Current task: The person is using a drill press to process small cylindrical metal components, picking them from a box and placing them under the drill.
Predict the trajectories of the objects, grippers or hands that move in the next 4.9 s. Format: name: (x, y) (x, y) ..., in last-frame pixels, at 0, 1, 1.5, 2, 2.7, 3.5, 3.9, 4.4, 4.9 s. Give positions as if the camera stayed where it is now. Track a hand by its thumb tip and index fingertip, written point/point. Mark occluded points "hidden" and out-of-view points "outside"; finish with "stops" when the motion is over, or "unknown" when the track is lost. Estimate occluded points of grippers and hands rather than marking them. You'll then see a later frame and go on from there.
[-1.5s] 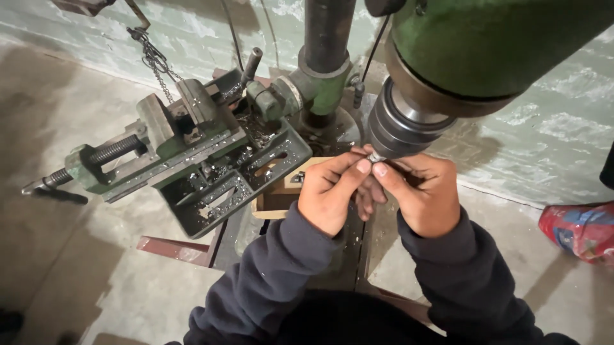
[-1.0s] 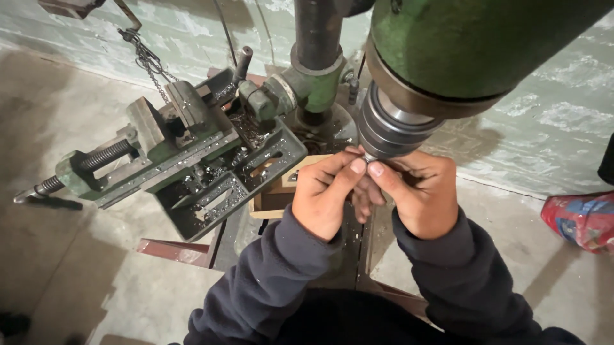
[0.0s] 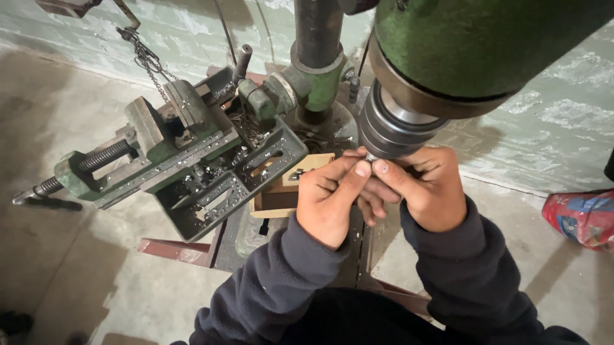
small cylindrical metal part: (371, 158) (370, 157) (369, 159) (371, 159) (372, 158) (379, 250) (371, 299) (326, 203) hidden
left hand: (359, 164)/(381, 174) (360, 165)/(376, 168) (362, 167)/(375, 164) (361, 165)/(381, 171) (363, 164)/(385, 172) (367, 254)/(378, 255) (357, 304)/(361, 289) (307, 255)/(303, 252) (310, 240)/(310, 239)
right hand: (382, 163)/(363, 155) (378, 161)/(362, 147) (377, 162)/(360, 153) (380, 165)/(365, 154) (385, 163)/(370, 151) (380, 254)/(378, 232) (369, 304)/(383, 287) (329, 210)/(330, 198) (353, 201)/(353, 194)

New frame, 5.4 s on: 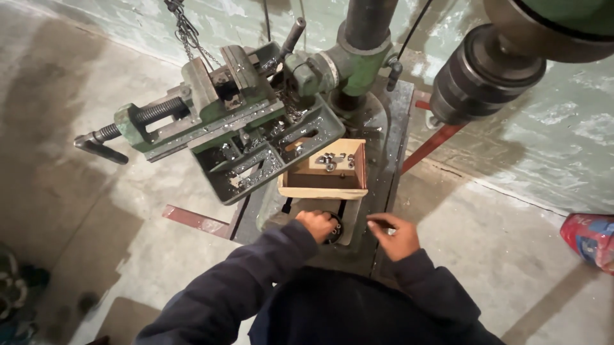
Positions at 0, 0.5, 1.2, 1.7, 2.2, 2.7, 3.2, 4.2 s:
small cylindrical metal part: hidden hidden (415, 173) (429, 130) (436, 129) (435, 128) (436, 127) (437, 124)
left hand: (327, 227)/(330, 225) (332, 234)/(327, 229) (405, 178)/(417, 183) (420, 134)/(433, 144) (428, 132)/(441, 144) (428, 132)/(444, 145) (430, 132)/(445, 138) (435, 131)/(451, 134)
right hand: (370, 224)/(370, 218) (345, 236)/(345, 216) (417, 183)/(415, 165) (438, 140)/(427, 125) (444, 136)/(434, 124) (446, 136)/(433, 125) (448, 133)/(432, 125) (454, 129)/(442, 112)

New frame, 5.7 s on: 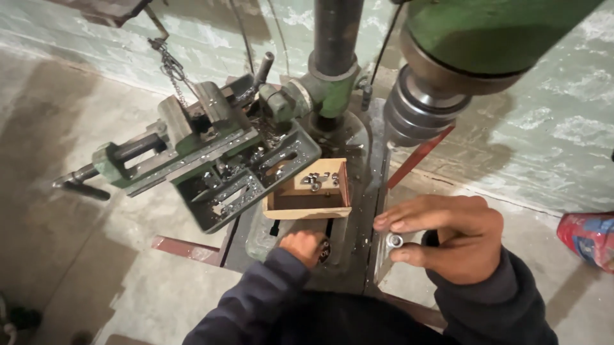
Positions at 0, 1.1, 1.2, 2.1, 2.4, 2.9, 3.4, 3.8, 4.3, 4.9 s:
small cylindrical metal part: hidden hidden (342, 212) (395, 164) (397, 155) (400, 150) (398, 151) stops
left hand: (322, 246)/(322, 239) (336, 237)/(335, 226) (348, 229)/(341, 208) (384, 166)/(399, 175) (385, 159)/(400, 162) (390, 154)/(406, 169) (390, 155)/(402, 175) (386, 155)/(403, 162) (389, 155)/(405, 165) (390, 154)/(406, 159)
right hand: (392, 252)/(397, 224) (358, 236)/(355, 216) (356, 237)/(355, 216) (401, 173)/(391, 153) (404, 163)/(389, 151) (406, 158)/(394, 151) (406, 157)/(390, 162) (404, 156)/(388, 162) (405, 154)/(388, 155) (407, 150)/(388, 151)

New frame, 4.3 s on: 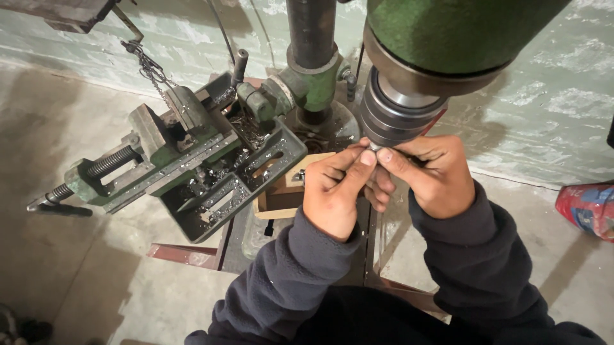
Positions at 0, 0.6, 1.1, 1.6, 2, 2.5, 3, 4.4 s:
small cylindrical metal part: (375, 147) (374, 145) (373, 144) (328, 172) hidden hidden hidden hidden
left hand: (367, 155)/(386, 164) (369, 154)/(387, 157) (369, 152)/(388, 148) (328, 229)/(325, 226) (310, 244)/(311, 244) (319, 250)/(317, 249) (319, 249)/(315, 244) (317, 246)/(312, 240)
right hand: (383, 154)/(366, 156) (385, 150)/(365, 152) (385, 145)/(366, 148) (333, 174)/(329, 164) (338, 178)/(339, 169) (338, 261)/(337, 243) (321, 259)/(319, 231) (324, 258)/(323, 233)

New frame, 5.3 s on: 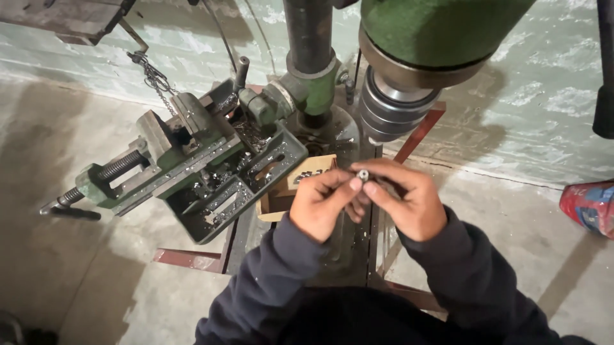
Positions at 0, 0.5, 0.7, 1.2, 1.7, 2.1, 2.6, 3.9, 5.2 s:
small cylindrical metal part: (363, 175) (369, 144) (369, 145) (372, 144) (370, 147) (369, 147) (370, 148) (334, 164) hidden
left hand: (355, 183)/(364, 190) (358, 149)/(373, 155) (357, 151)/(373, 155) (362, 152)/(379, 159) (360, 154)/(375, 156) (360, 155)/(378, 159) (362, 155)/(378, 160) (330, 196)/(331, 200) (344, 198)/(352, 202)
right hand: (368, 186)/(360, 169) (375, 150)/(360, 138) (376, 150)/(362, 141) (380, 151)/(366, 144) (378, 151)/(364, 145) (377, 151)/(362, 144) (378, 151)/(363, 143) (338, 170)/(335, 163) (359, 199)/(354, 185)

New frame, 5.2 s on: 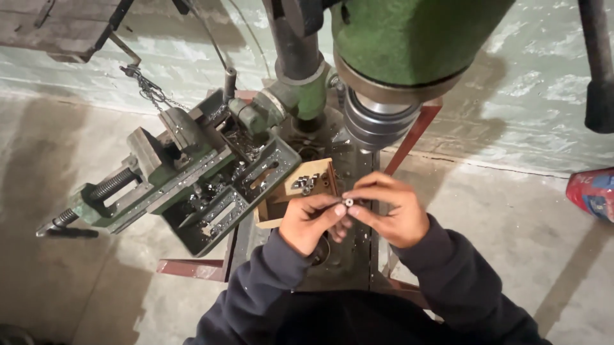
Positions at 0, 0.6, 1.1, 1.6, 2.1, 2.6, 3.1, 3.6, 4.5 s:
small cylindrical metal part: (348, 202) (365, 158) (362, 155) (364, 154) (363, 156) (366, 154) (366, 155) (369, 151) hidden
left hand: (339, 208)/(347, 212) (355, 162)/(372, 171) (354, 160)/(369, 170) (354, 161)/(370, 157) (355, 162)/(372, 162) (357, 162)/(373, 154) (357, 161)/(375, 159) (361, 157)/(378, 158) (296, 247)/(297, 243)
right hand: (353, 210)/(347, 196) (371, 163)/(358, 157) (369, 159)/(357, 148) (371, 159)/(355, 155) (371, 159)/(356, 151) (374, 157)/(356, 148) (374, 158)/(357, 149) (376, 155)/(360, 152) (312, 235)/(312, 227)

